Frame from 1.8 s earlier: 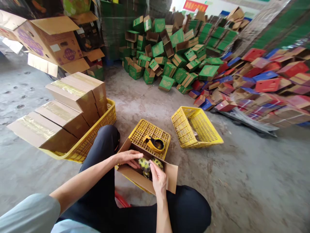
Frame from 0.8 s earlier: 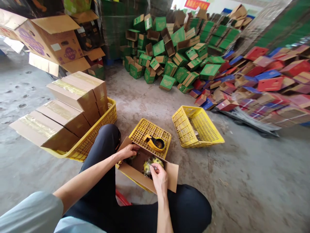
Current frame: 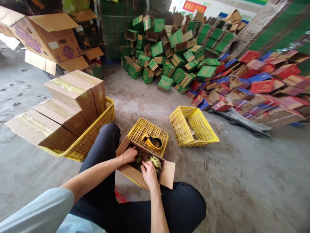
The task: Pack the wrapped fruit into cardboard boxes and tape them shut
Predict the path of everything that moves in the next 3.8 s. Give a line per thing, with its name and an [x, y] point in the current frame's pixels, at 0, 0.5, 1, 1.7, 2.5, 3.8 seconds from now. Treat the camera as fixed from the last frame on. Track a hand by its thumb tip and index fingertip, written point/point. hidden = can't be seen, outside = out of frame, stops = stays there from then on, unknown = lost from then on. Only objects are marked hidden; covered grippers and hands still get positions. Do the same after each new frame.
yellow fruit in black-dotted plastic wrap: [144, 164] [140, 157] [146, 157] [143, 158] stops
left hand: [136, 159]/[138, 158] [138, 158]/[139, 153] [140, 147]/[140, 148] [141, 151]/[142, 153] [141, 148]/[138, 153] [142, 151]/[140, 159]
right hand: [140, 163]/[140, 160] [141, 163]/[139, 154] [150, 164]/[152, 154] [154, 160]/[152, 156] [153, 160]/[152, 158] [151, 161]/[150, 161]

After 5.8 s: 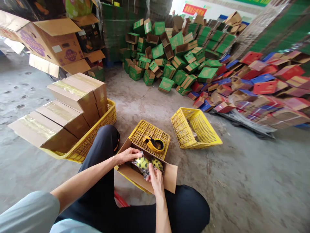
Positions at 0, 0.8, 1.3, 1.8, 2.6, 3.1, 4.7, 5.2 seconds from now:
yellow fruit in black-dotted plastic wrap: [142, 164] [141, 162] [139, 165] [137, 157] [135, 160] hidden hidden hidden
left hand: [143, 155]/[142, 158] [143, 155]/[141, 157] [142, 164]/[141, 163] [138, 157]/[140, 150] [135, 156]/[138, 154] [135, 157]/[136, 158] unknown
right hand: [150, 163]/[148, 169] [147, 166]/[147, 158] [152, 162]/[147, 158] [155, 161]/[150, 157] [138, 167]/[135, 163] [136, 159]/[134, 155] [137, 164]/[135, 156] [158, 166]/[159, 161]

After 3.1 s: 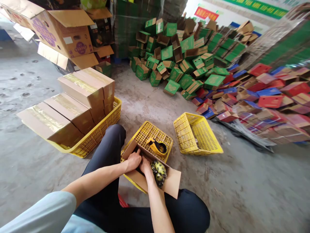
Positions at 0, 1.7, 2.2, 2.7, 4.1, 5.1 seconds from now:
yellow fruit in black-dotted plastic wrap: [160, 169] [160, 169] [158, 168] [156, 168] [148, 167] [149, 169]
right hand: [140, 161]/[138, 157] [141, 166]/[139, 158] [162, 170]/[163, 165] [164, 170]/[162, 167] [157, 165]/[155, 162] [156, 171]/[155, 164]

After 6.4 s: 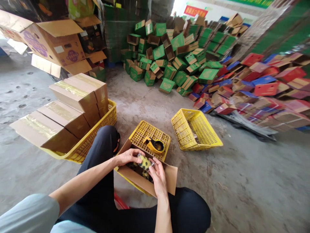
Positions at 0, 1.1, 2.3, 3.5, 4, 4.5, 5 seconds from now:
left hand: [142, 163]/[144, 157] [142, 170]/[145, 161] [143, 158]/[146, 160] [143, 161]/[146, 160] [142, 157]/[142, 158] [142, 166]/[145, 159] [142, 159]/[142, 160]
right hand: [150, 166]/[152, 158] [151, 168]/[151, 160] [154, 167]/[150, 163] [155, 165]/[151, 162] [146, 171]/[149, 160] [152, 165]/[151, 161] [153, 164]/[151, 161]

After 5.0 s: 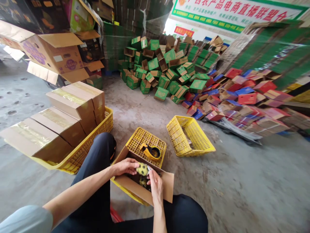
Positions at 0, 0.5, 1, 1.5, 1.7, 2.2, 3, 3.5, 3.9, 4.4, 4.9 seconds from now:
yellow fruit in black-dotted plastic wrap: [142, 170] [145, 173] [143, 167] [143, 171] [143, 171] [142, 171] [139, 169] [136, 168] [134, 166] [132, 167] hidden
left hand: [140, 165]/[139, 166] [140, 171]/[143, 169] [139, 162]/[139, 164] [140, 168]/[143, 164] [140, 169]/[143, 165] [140, 163]/[141, 171] [139, 161]/[139, 163] [139, 164]/[139, 166] [138, 168]/[136, 159] [134, 167]/[138, 162] [140, 170]/[144, 164]
right hand: [150, 170]/[148, 167] [153, 170]/[150, 169] [149, 172]/[151, 162] [148, 171]/[148, 166] [150, 170]/[147, 170] [151, 170]/[147, 176] [147, 171]/[147, 164] [152, 168]/[148, 166] [146, 175]/[145, 168] [150, 172]/[148, 171] [154, 169]/[154, 171]

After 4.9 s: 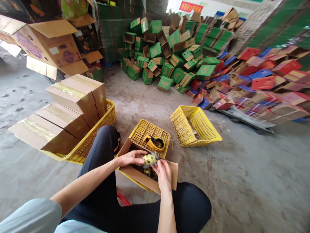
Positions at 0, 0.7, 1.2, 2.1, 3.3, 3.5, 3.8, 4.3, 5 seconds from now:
yellow fruit in black-dotted plastic wrap: [150, 159] [149, 161] [146, 157] [146, 163] [144, 160] [144, 159] [143, 158] [144, 159] [146, 159]
left hand: [144, 161]/[148, 155] [144, 161]/[147, 157] [143, 151]/[143, 153] [145, 156]/[147, 156] [144, 153]/[146, 155] stops
right hand: [158, 160]/[158, 162] [156, 161]/[157, 164] [151, 163]/[153, 155] [155, 160]/[153, 158] [153, 163]/[149, 157] [152, 164]/[148, 157] [153, 165]/[149, 157] [155, 163]/[152, 160] [156, 161]/[154, 163]

